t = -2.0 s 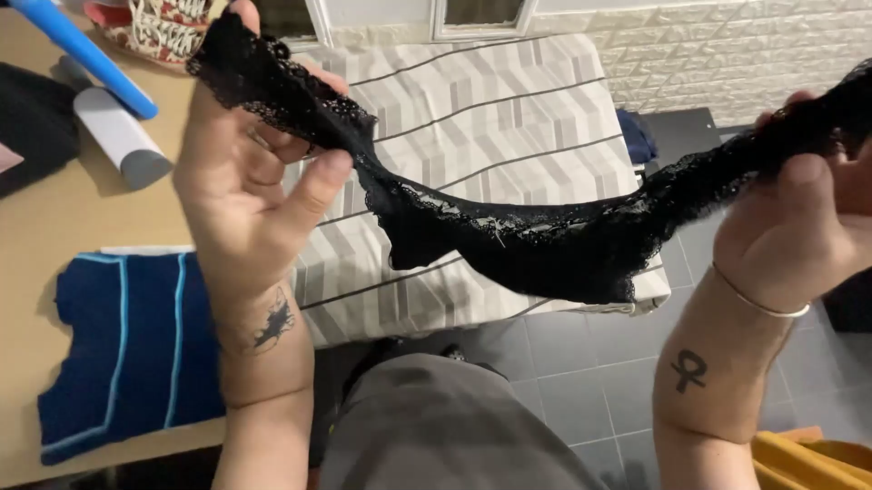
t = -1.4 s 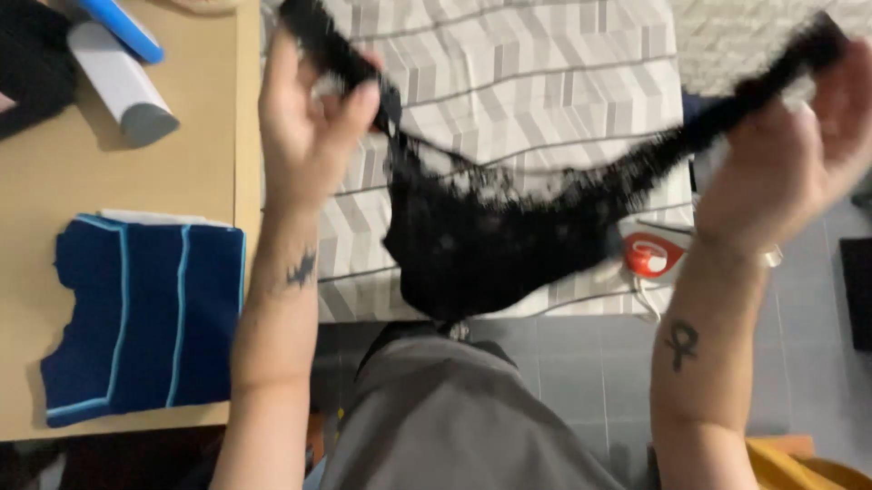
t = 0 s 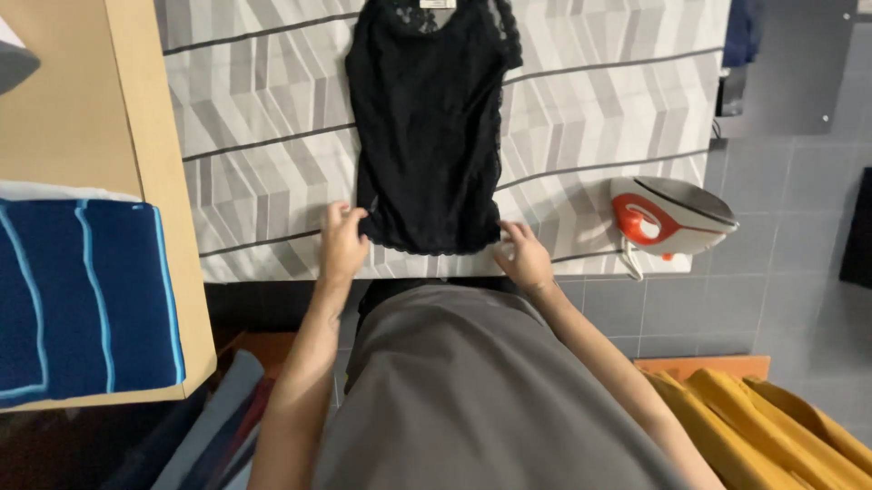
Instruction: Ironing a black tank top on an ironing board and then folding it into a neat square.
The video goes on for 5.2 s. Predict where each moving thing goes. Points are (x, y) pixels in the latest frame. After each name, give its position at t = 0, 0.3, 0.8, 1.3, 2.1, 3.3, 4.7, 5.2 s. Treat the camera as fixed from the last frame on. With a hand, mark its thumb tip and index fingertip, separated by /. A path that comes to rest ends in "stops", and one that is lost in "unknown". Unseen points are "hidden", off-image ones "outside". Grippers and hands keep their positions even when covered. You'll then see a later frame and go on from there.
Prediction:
black lace tank top: (429, 133) (427, 130) (426, 126) (429, 121) (428, 128) (429, 128) (481, 13) outside
left hand: (363, 237)/(362, 216) (369, 223)/(365, 224) (392, 243)/(382, 214) (351, 192)/(347, 183) (303, 212)/(295, 194) (316, 201)/(313, 180) outside unknown
right hand: (497, 252)/(500, 222) (486, 232)/(489, 225) (495, 214)/(498, 231) (509, 214)/(525, 223) (550, 223)/(545, 220) (543, 231)/(547, 222) outside unknown

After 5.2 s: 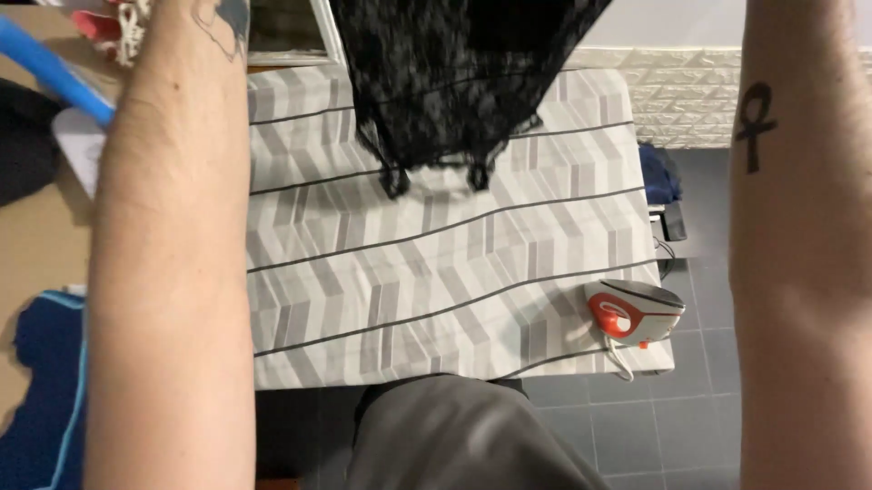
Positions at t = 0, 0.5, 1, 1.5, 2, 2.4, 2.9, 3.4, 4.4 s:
black lace tank top: (480, 111) (488, 69) (444, 211) (441, 228) (442, 238) (443, 240) (444, 241) (438, 250) (438, 240)
white and orange iron: (632, 312) (632, 312) (632, 312) (632, 312) (632, 312) (632, 312) (632, 312) (632, 312) (545, 282)

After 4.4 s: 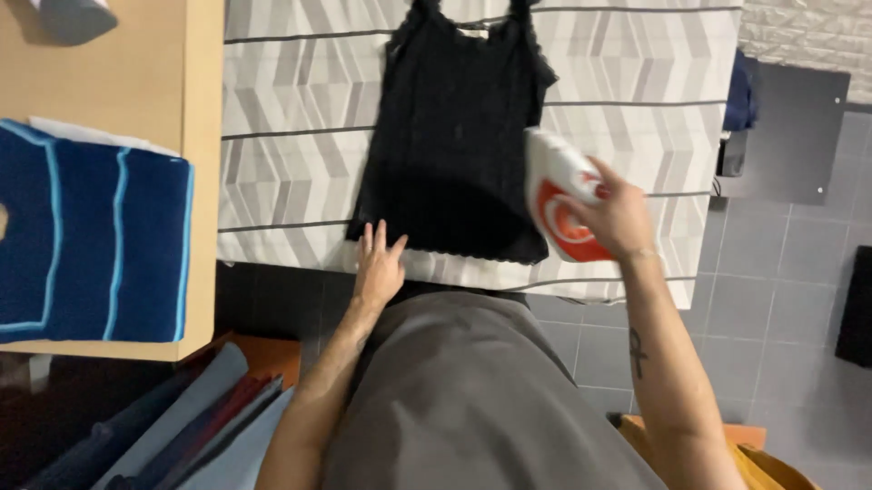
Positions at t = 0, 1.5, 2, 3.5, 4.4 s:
white and orange iron: (568, 200) (449, 201) (481, 162) (505, 114) (512, 190)
left hand: (398, 265)/(406, 239) (382, 220)/(381, 206) (393, 230)/(382, 217) stops
right hand: (558, 202)/(587, 160) (440, 222)/(442, 186) (475, 159)/(500, 153) (507, 94)/(527, 108) (509, 186)/(525, 198)

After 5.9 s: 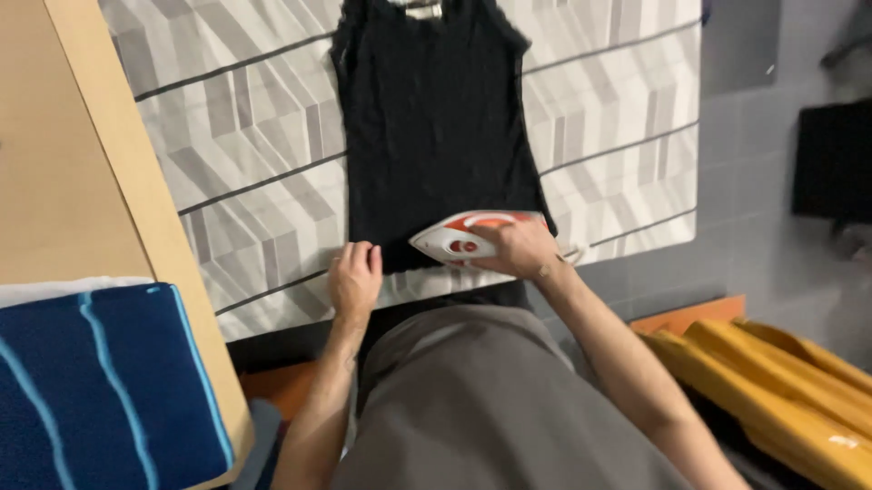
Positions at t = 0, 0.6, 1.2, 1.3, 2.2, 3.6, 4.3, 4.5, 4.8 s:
white and orange iron: (480, 238) (594, 153) (421, 217) (426, 222) (410, 147) (385, 95) (385, 90) (401, 120) (417, 99)
left hand: (376, 249)/(372, 251) (368, 242)/(354, 252) (361, 264)/(353, 268) (360, 266)/(354, 269) (359, 268)/(352, 274) (338, 83)/(324, 82) (330, 80)/(317, 82) stops
right hand: (478, 265)/(473, 229) (576, 192)/(593, 131) (412, 241)/(410, 207) (418, 250)/(410, 217) (399, 146)/(416, 124) (367, 99)/(395, 61) (372, 95)/(394, 60) (387, 125)/(411, 92) (411, 101)/(430, 70)

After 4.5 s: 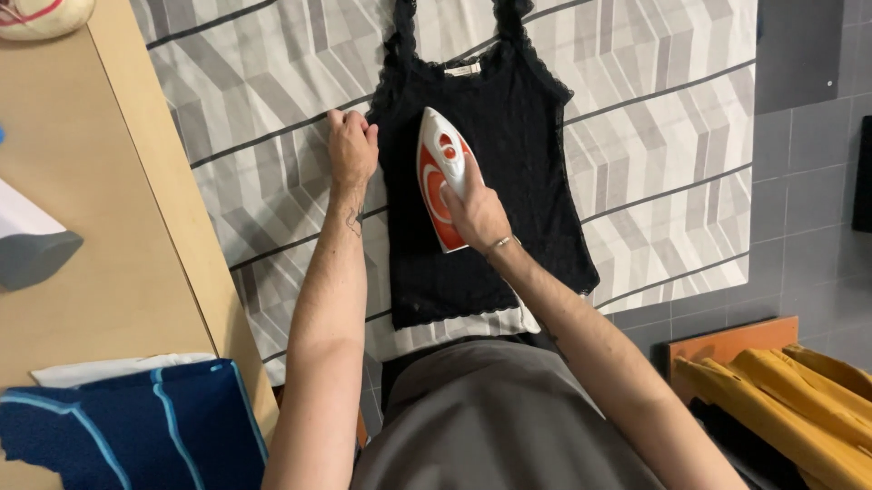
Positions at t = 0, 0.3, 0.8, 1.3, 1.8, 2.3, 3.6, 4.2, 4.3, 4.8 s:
white and orange iron: (450, 181) (465, 158) (491, 158) (510, 164) (528, 175) (537, 253) (580, 228) (776, 365) (828, 371) (867, 194)
left hand: (375, 127)/(363, 130) (374, 126)/(363, 129) (372, 125)/(362, 129) (370, 126)/(360, 129) (371, 125)/(360, 127) (389, 151)/(374, 126) (448, 302)/(427, 275) (441, 291)/(444, 281) (453, 292)/(457, 289) (502, 317)/(502, 301)
right hand: (436, 188)/(460, 152) (460, 161)/(479, 127) (484, 159)/(509, 131) (506, 164)/(527, 139) (523, 180)/(544, 151) (533, 265)/(552, 229) (587, 239)/(596, 210) (791, 373)/(808, 379) (845, 375)/(868, 385) (826, 224)/(869, 227)

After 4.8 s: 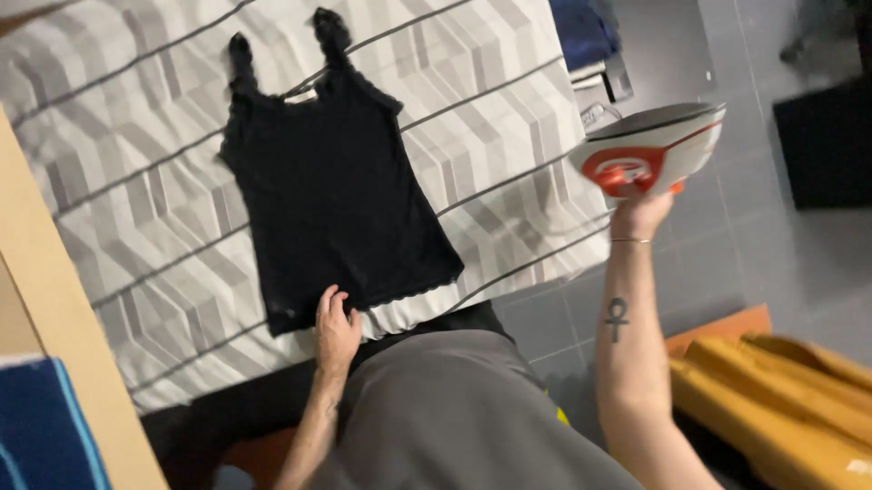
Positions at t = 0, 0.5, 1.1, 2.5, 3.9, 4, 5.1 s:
black lace tank top: (337, 204) (337, 204) (337, 204) (360, 209) (219, 27) (209, 15) (346, 180)
white and orange iron: (649, 152) (554, 145) (557, 159) stops
left hand: (350, 311)/(344, 295) (361, 337)/(346, 309) (344, 334)/(333, 312) (263, 83)/(252, 80) outside outside (325, 355)/(331, 347)
right hand: (617, 183)/(644, 179) (543, 172)/(559, 151) (536, 197)/(564, 190) (329, 77)/(341, 72) unknown

